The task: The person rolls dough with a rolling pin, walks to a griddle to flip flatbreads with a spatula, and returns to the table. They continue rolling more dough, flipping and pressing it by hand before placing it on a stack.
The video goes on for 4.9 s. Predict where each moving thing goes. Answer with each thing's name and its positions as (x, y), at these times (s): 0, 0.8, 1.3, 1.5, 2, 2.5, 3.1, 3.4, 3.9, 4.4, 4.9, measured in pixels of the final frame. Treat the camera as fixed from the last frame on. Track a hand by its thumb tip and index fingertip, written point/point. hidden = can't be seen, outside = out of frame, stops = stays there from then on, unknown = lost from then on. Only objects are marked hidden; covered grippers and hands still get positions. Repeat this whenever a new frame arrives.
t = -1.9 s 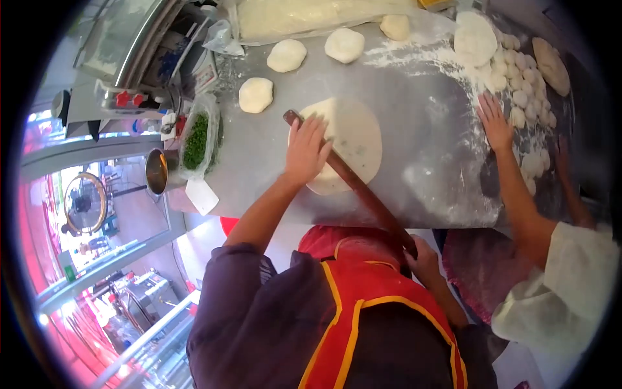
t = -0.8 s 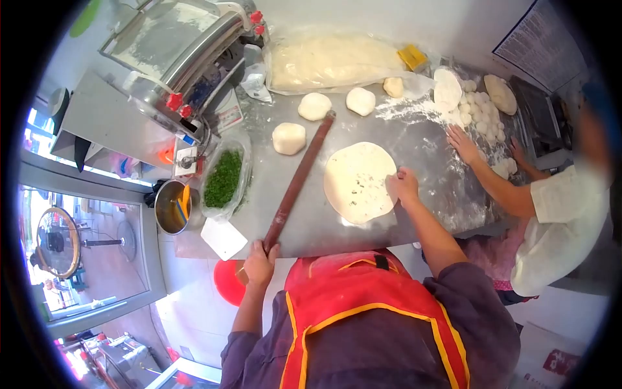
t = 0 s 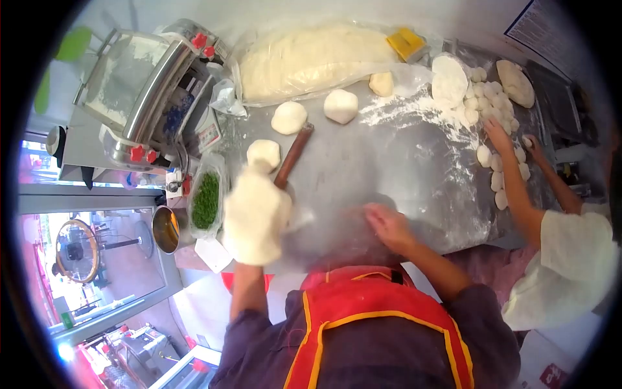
long wooden rolling pin: (281, 181) (281, 181) (281, 181) (281, 181) (281, 181) (281, 181) (272, 209) (300, 215) (347, 228) (345, 232) (349, 226)
round herb-flecked flatbread: (257, 216) (304, 54) stops
piece of white dough: (340, 106) (344, 110) (331, 106) (359, 131) (357, 138) (364, 195) (359, 195) (353, 219) (356, 209) stops
piece of white dough: (263, 154) (263, 154) (263, 154) (263, 154) (263, 154) (263, 154) (263, 154) (263, 154) (263, 154) (263, 146) (256, 122)
left hand: (263, 192)/(246, 170) (345, 104)/(328, 105) (335, 101)/(327, 100) (354, 120)/(341, 114) (362, 140)/(356, 120) (362, 204)/(361, 184) (270, 225)/(257, 215) (290, 234)/(284, 224) (305, 215)/(296, 197) (281, 151)/(260, 134) (296, 202)/(289, 182)
right hand: (369, 219)/(367, 210) (388, 117)/(395, 97) (360, 181)/(356, 160) (385, 145)/(388, 126) (357, 132)/(359, 115) (363, 200)/(369, 177) (344, 193)/(352, 169) (349, 217)/(362, 191) (408, 238)/(408, 226) (408, 239)/(407, 226) (408, 232)/(409, 218)

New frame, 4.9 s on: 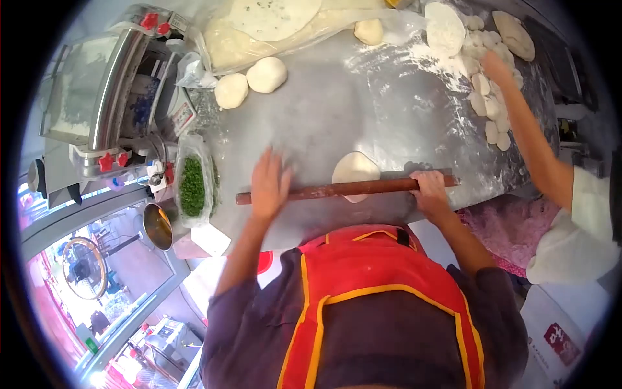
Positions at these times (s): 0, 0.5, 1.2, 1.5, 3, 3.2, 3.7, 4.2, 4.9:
long wooden rolling pin: (348, 189) (342, 148) (346, 187) (344, 198) (329, 157) (330, 164) (339, 190) (340, 203) (333, 161)
piece of white dough: (356, 176) (356, 176) (351, 161) (317, 172) (319, 147) (319, 152) (300, 74) (291, 162) (322, 160)
left hand: (287, 172)/(276, 151) (285, 131)/(273, 110) (296, 214)/(297, 206) (297, 224)/(297, 218) (282, 173)/(266, 154) (283, 192)/(277, 182) (290, 222)/(288, 216) (294, 234)/(292, 228) (284, 153)/(268, 135)
right hand: (412, 192)/(413, 177) (401, 117)/(408, 94) (342, 149)/(342, 136) (309, 161)/(310, 153) (367, 136)/(369, 111) (333, 132)/(339, 113) (320, 89)/(325, 78) (299, 140)/(300, 125) (384, 150)/(391, 128)

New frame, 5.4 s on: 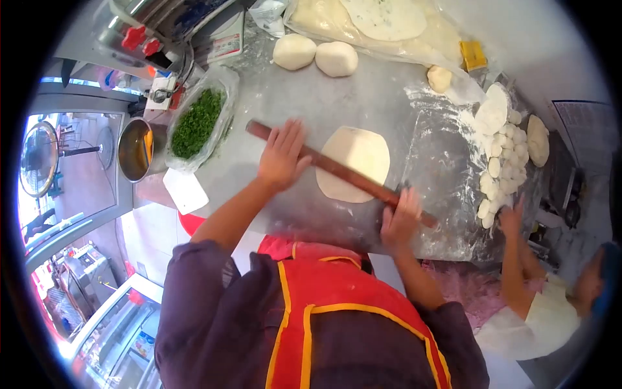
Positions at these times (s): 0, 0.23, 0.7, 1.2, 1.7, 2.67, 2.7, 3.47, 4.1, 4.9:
long wooden rolling pin: (343, 172) (348, 165) (346, 166) (339, 198) (317, 233) (350, 203) (350, 202) (348, 183) (348, 211) (295, 186)
piece of white dough: (353, 164) (353, 164) (353, 164) (349, 169) (340, 180) (350, 169) stops
left hand: (312, 150)/(307, 123) (318, 129)/(312, 101) (313, 135)/(305, 106) (291, 192)/(290, 186) (273, 231)/(272, 227) (296, 218)/(285, 199) (296, 215)/(283, 196) (295, 201)/(283, 179) (294, 246)/(285, 235) (263, 255)/(253, 254)
right hand: (393, 201)/(409, 183) (408, 178)/(421, 163) (402, 182)/(419, 166) (363, 158)/(377, 138) (342, 165)/(340, 149) (400, 202)/(411, 183) (399, 197)/(410, 178) (400, 175)/(407, 154) (401, 193)/(399, 177) (297, 138)/(287, 112)

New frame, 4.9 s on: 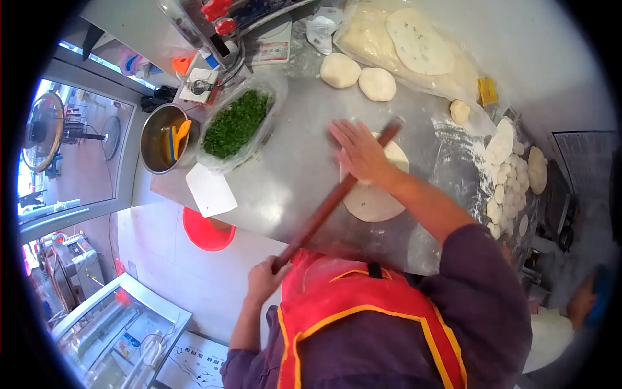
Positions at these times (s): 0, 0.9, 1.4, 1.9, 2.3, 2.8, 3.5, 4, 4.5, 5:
long wooden rolling pin: (334, 198) (381, 218) (338, 174) (320, 173) (362, 230) (337, 211) (326, 208) (359, 235) (328, 226) (334, 226)
piece of white dough: (374, 178) (374, 178) (380, 179) (341, 179) (375, 186) stops
left hand: (290, 266)/(278, 264) (336, 279)/(324, 278) (301, 262)/(291, 267) (280, 260)/(271, 263) (307, 274)/(301, 271) (281, 251)/(267, 249) (280, 248)/(274, 229) (312, 272)/(309, 257) (291, 272)/(280, 268) (288, 264)/(280, 260)
right hand: (341, 153)/(336, 127) (425, 190)/(434, 173) (400, 165)/(397, 162) (349, 153)/(349, 148) (428, 214)/(430, 208) (367, 156)/(369, 134) (355, 164)/(356, 138) (385, 195)/(388, 172) (353, 181)/(349, 159) (369, 202)/(362, 183)

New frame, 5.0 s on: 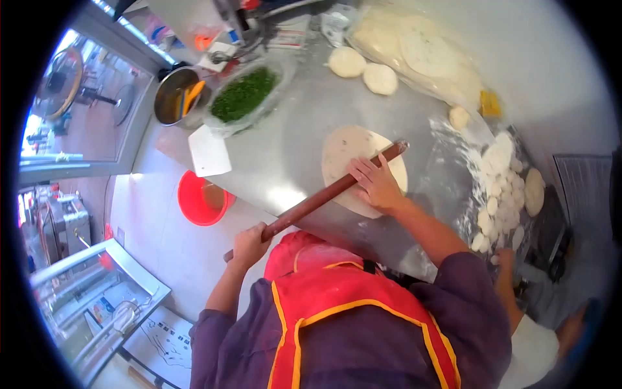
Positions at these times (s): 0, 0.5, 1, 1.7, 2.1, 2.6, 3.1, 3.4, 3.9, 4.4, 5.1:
long wooden rolling pin: (319, 199) (382, 201) (395, 202) (343, 219) (379, 169) (383, 173) (340, 180) (282, 150) (364, 93) stops
piece of white dough: (364, 171) (364, 171) (364, 171) (364, 171) (364, 171) (364, 171) (364, 171) (364, 169) (306, 182) (400, 24) (421, 55)
left hand: (269, 235)/(262, 231) (378, 195)/(380, 172) (390, 173)/(392, 150) (307, 196)/(316, 177) (339, 132)/(338, 108) (326, 151)/(330, 128) (262, 211)/(256, 204) (234, 216)/(226, 213) (334, 190)/(329, 178) (425, 46)/(410, 23) (381, 82)/(369, 64)
right hand: (357, 184)/(351, 163) (409, 263)/(416, 250) (412, 273)/(418, 260) (380, 273)/(386, 260) (430, 182)/(445, 169) (417, 199)/(430, 181) (422, 193)/(443, 179) (395, 183)/(408, 178) (320, 226)/(323, 214) (459, 197)/(469, 191) (425, 184)/(435, 166)

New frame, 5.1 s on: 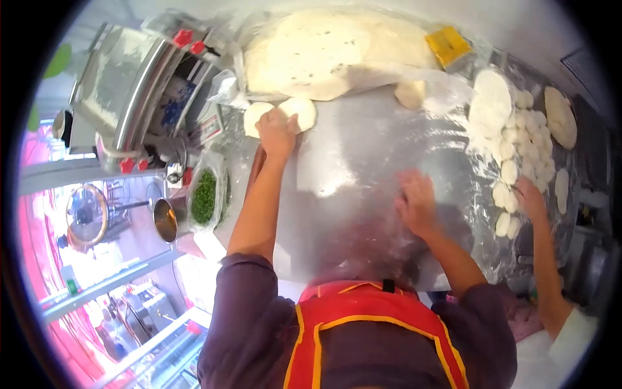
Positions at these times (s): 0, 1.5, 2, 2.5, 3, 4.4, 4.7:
long wooden rolling pin: (257, 167) (257, 167) (257, 167) (241, 230) (308, 255) (318, 254) (328, 198)
piece of white dough: (298, 114) (352, 207) (353, 205) (394, 155) (345, 207) stops
left hand: (296, 119)/(276, 109) (355, 210)/(350, 186) (295, 221)/(281, 201) (245, 256)/(237, 251) (297, 254)/(294, 244) (289, 240)/(275, 220) (291, 172)/(274, 150)
right hand: (393, 201)/(398, 176) (345, 212)/(352, 189) (337, 220)/(340, 197) (373, 171)/(384, 152) (386, 238)/(382, 217) (393, 252)/(401, 234) (399, 178)/(408, 157)

